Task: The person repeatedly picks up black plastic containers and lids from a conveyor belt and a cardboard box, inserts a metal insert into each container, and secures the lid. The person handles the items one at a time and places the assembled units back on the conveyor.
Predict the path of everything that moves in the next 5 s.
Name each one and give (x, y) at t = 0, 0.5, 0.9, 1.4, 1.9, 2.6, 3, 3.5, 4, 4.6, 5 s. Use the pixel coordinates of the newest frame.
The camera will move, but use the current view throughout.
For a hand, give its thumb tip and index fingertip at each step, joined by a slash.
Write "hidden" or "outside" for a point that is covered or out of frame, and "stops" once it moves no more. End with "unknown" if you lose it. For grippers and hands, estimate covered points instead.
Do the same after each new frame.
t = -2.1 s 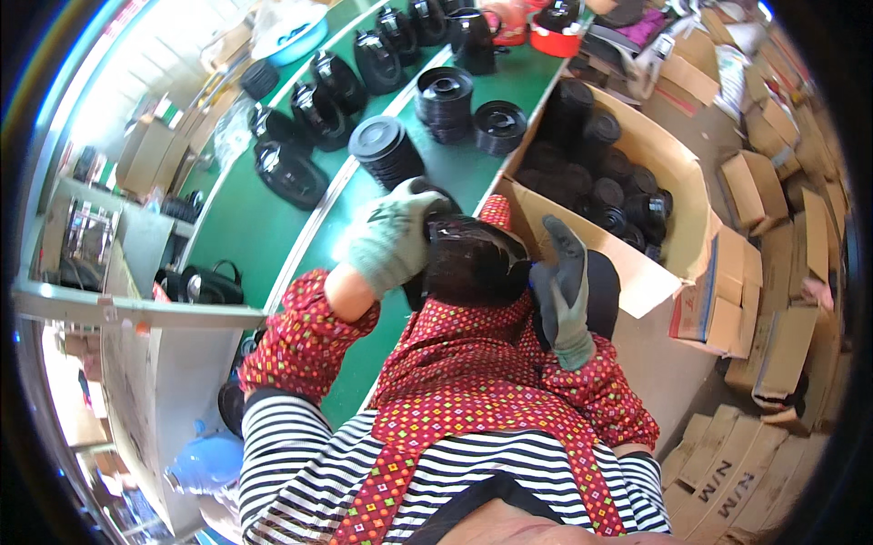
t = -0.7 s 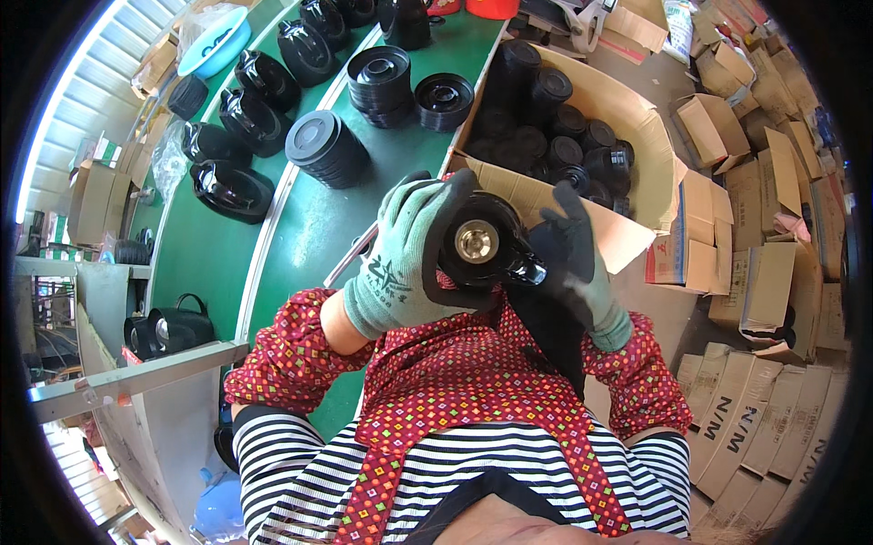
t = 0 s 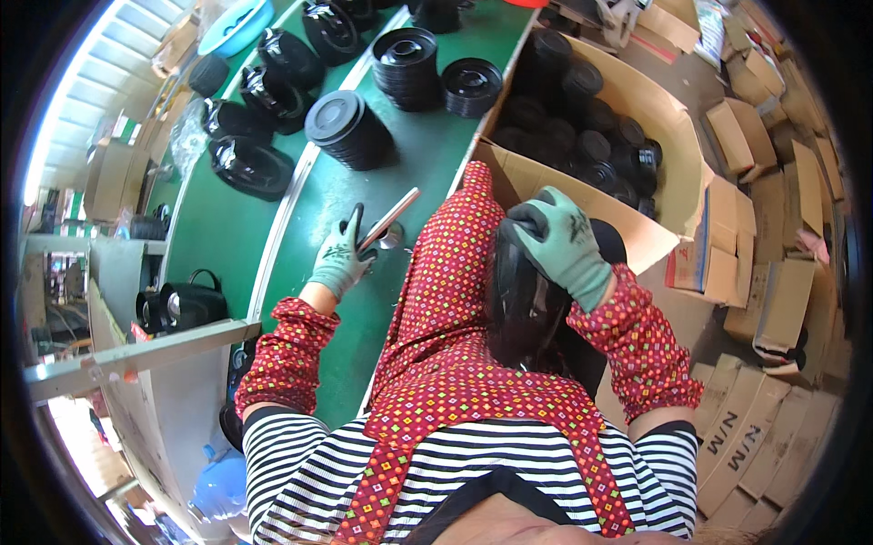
glossy black thermos jug: (527, 296) (514, 272) (526, 263) (526, 263) (526, 263) (526, 263) (526, 263) (526, 263) (512, 270) (500, 245) (502, 274)
metal T-handle wrench: (387, 225) (451, 192) (524, 206) (517, 199) (500, 223) (513, 238) (524, 239) (511, 194) (371, 252) (364, 256) (364, 256)
left hand: (370, 259)/(356, 205) (427, 223)/(429, 180) (497, 191)/(510, 154) (585, 247)/(607, 213) (608, 255)/(591, 190) (484, 237)/(504, 187) (501, 238)/(520, 208) (464, 203)/(475, 176) (358, 266)/(346, 250) (485, 330)/(467, 226) (491, 338)/(488, 246)
right hand: (515, 225)/(519, 215) (519, 249)/(502, 223) (507, 181)/(501, 173) (491, 200)/(472, 203) (482, 219)/(472, 207) (515, 228)/(531, 211) (536, 247)/(541, 203) (563, 227)/(551, 176) (517, 277)/(528, 224) (493, 233)/(515, 182) (555, 200)/(556, 153)

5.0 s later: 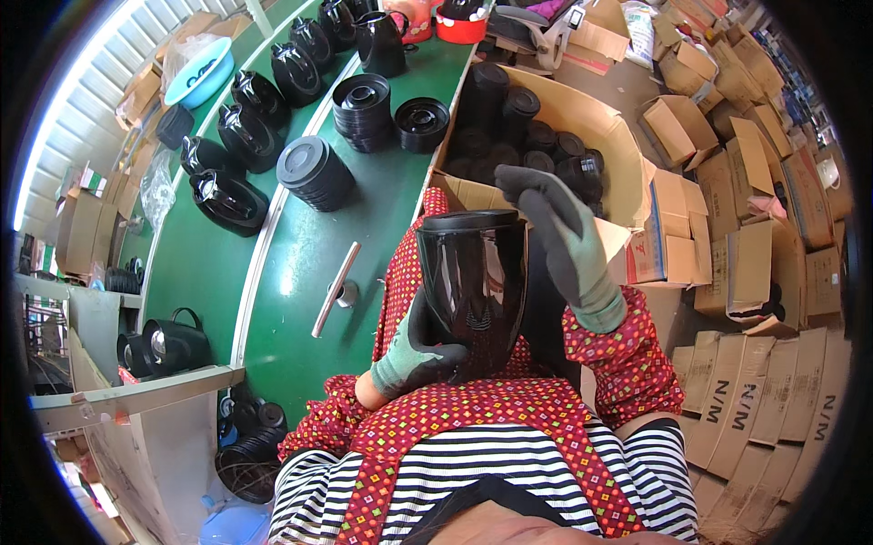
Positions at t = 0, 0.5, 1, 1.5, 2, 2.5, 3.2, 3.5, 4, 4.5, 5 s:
glossy black thermos jug: (471, 293) (419, 271) (385, 258) (181, 239) (190, 208) stops
glossy black thermos jug: (175, 345) (175, 345) (175, 345) (175, 345) (175, 345) (171, 318) (399, 252) (388, 289) (315, 304) (333, 290) (407, 291)
round black base lid: hidden hidden hidden hidden hidden hidden (290, 164) (290, 164) (291, 168) (316, 180) (470, 254)
left hand: (469, 355)/(453, 271) (367, 323)/(359, 287) (364, 334)/(366, 311) (185, 249)/(191, 250) (198, 248)/(165, 271) (190, 316)/(175, 322) (319, 292)/(304, 264) (346, 303)/(357, 255) (302, 302)/(300, 276) (325, 290)/(335, 264) (402, 289)/(424, 258)
right hand: (509, 215)/(505, 173) (468, 224)/(462, 222) (454, 229)/(434, 225) (470, 235)/(463, 225) (478, 224)/(472, 220) (454, 233)/(451, 217) (474, 235)/(441, 227) (458, 234)/(411, 230) (289, 202)/(278, 158) (333, 211)/(322, 153) (481, 302)/(468, 206)

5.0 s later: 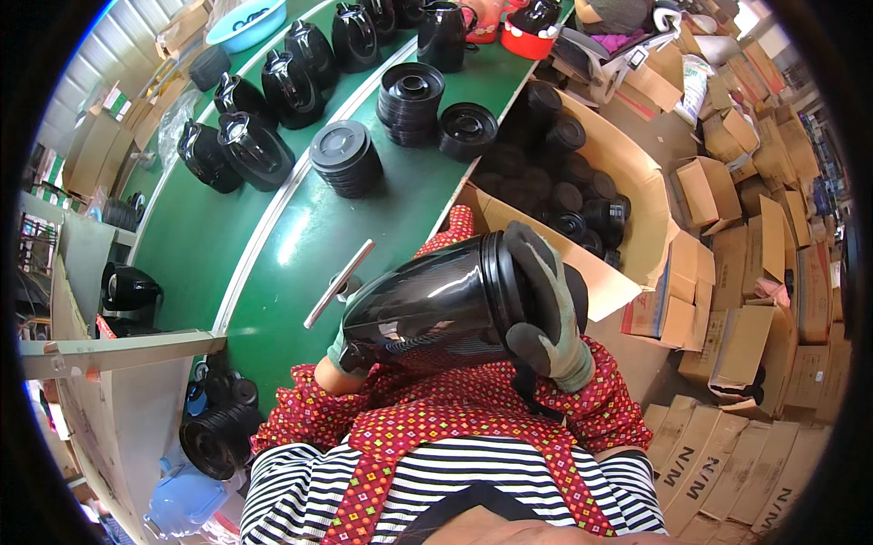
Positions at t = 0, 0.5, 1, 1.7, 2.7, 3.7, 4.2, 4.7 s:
glossy black thermos jug: (430, 308) (466, 300) (471, 312) (490, 347) (479, 331) (467, 316) (459, 312) (488, 307)
round black base lid: (510, 293) (552, 292) (569, 320) (575, 353) hidden (571, 333) hidden hidden
left hand: (418, 300)/(444, 271) (420, 296)/(401, 247) (412, 300)/(403, 254) (423, 342)/(420, 274) (440, 315)/(464, 271) (429, 299)/(442, 268) (426, 283)/(444, 219) (443, 350)/(480, 296)
right hand: (505, 339)/(509, 237) (554, 274)/(522, 241) (565, 328)/(544, 235) (571, 283)/(516, 272) (533, 293)/(505, 273) (537, 355)/(553, 284) (470, 352)/(497, 264) (505, 361)/(498, 305)

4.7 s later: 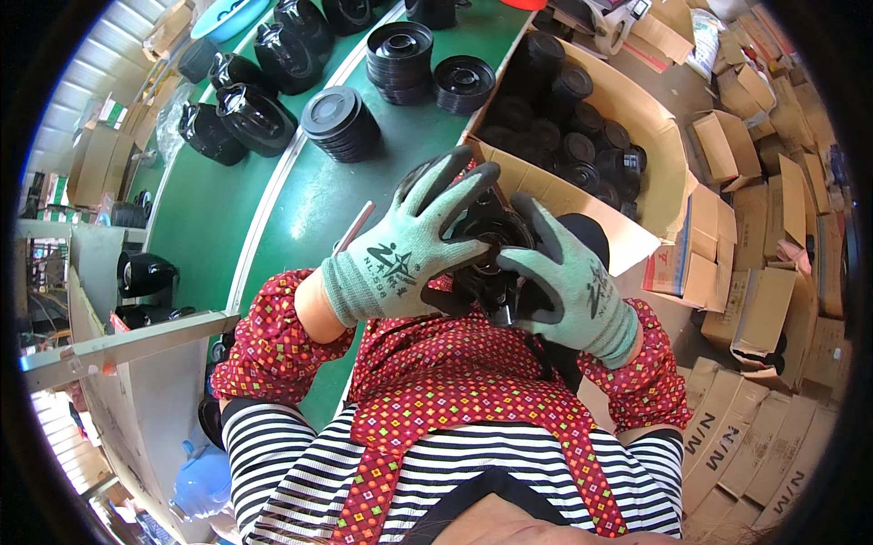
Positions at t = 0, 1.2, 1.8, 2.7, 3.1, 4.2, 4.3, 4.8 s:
metal T-handle wrench: (355, 228) (355, 228) (357, 229) (531, 175) (532, 187) (534, 217) (531, 212) (537, 209)
glossy black thermos jug: (487, 255) (506, 228) (531, 262) stops
round black base lid: hidden hidden (572, 222) (524, 243) stops
left hand: (446, 304)/(480, 245) (483, 268)/(506, 197) (386, 285)/(354, 221) (494, 195)/(512, 152) (583, 259)/(609, 219) (511, 200)/(518, 150) (509, 202)/(518, 158) (504, 199)/(535, 173)
right hand: (511, 313)/(498, 252) (521, 279)/(543, 187) (554, 209)/(558, 196) (524, 183)/(514, 143) (517, 195)/(507, 181) (504, 197)/(504, 197) (507, 197)/(512, 198) (532, 215)/(544, 207)

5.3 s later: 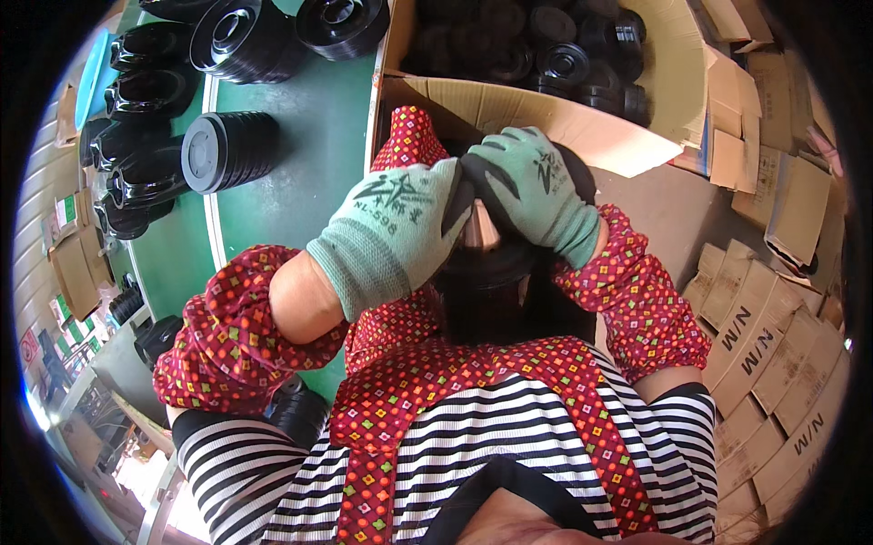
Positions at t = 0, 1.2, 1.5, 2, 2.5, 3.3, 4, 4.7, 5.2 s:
metal T-handle wrench: (476, 221) (365, 155) (309, 219) (291, 273) stops
glossy black thermos jug: (484, 293) (484, 293) (450, 294) (353, 259) (175, 266) (165, 235) stops
glossy black thermos jug: (160, 341) (160, 341) (160, 341) (160, 341) (160, 341) (166, 330) (187, 357) (303, 341) (279, 330)
round black base lid: (486, 259) (486, 259) (446, 234) hidden hidden hidden hidden hidden hidden
left hand: (448, 211)/(454, 174) (323, 179)/(332, 153) (303, 243)/(296, 230) (381, 334)/(328, 278) (191, 274)/(200, 269) (165, 324)/(156, 347) (227, 347)/(210, 352) (283, 302)/(292, 263) (295, 307)/(291, 262)
right hand: (464, 175)/(464, 163) (489, 244)/(467, 164) (467, 294)/(457, 217) (429, 140)/(390, 134) (279, 474)/(230, 461) (247, 389)/(226, 363) (256, 353)/(227, 294) (363, 293)/(323, 234) (216, 218)/(197, 183)

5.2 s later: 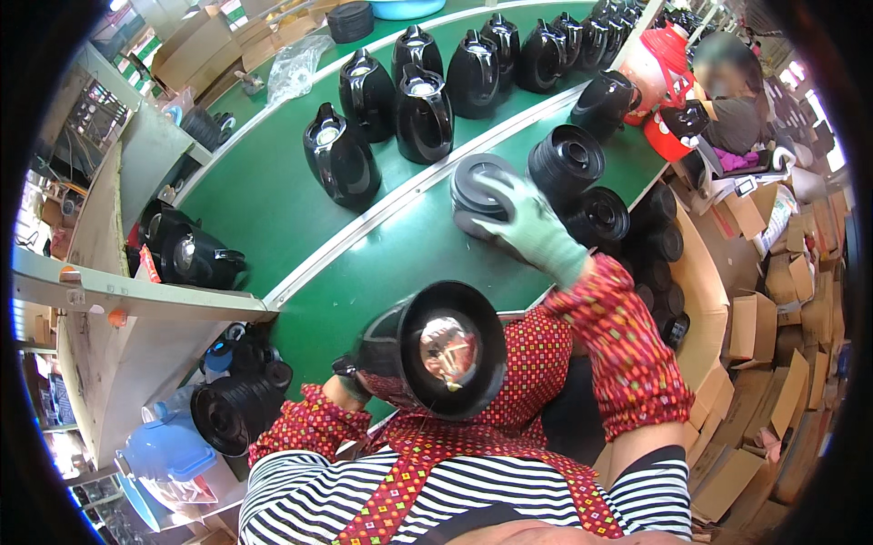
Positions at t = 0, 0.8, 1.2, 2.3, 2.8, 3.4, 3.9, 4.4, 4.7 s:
glossy black thermos jug: (426, 350) (482, 351) (535, 391) (576, 414) (585, 427) (586, 397) (555, 391) (567, 413) (580, 416)
round black base lid: (483, 187) (560, 345) (605, 401) (615, 423) (627, 445) (628, 409) hidden hidden hidden
left hand: (431, 345)/(452, 313) (470, 361)/(494, 332) (503, 403)/(524, 366) (510, 392)/(526, 327) (520, 392)/(533, 343) (515, 342)/(520, 310) (528, 353)/(549, 325) (518, 424)/(603, 372) (515, 431)/(569, 410)
right hand: (469, 228)/(470, 187) (554, 382)/(577, 291) (591, 450)/(623, 355) (652, 427)/(642, 364) (625, 464)/(651, 390) (645, 429)/(655, 367) (600, 373)/(589, 347) (556, 449)/(595, 390) (549, 461)/(578, 416)

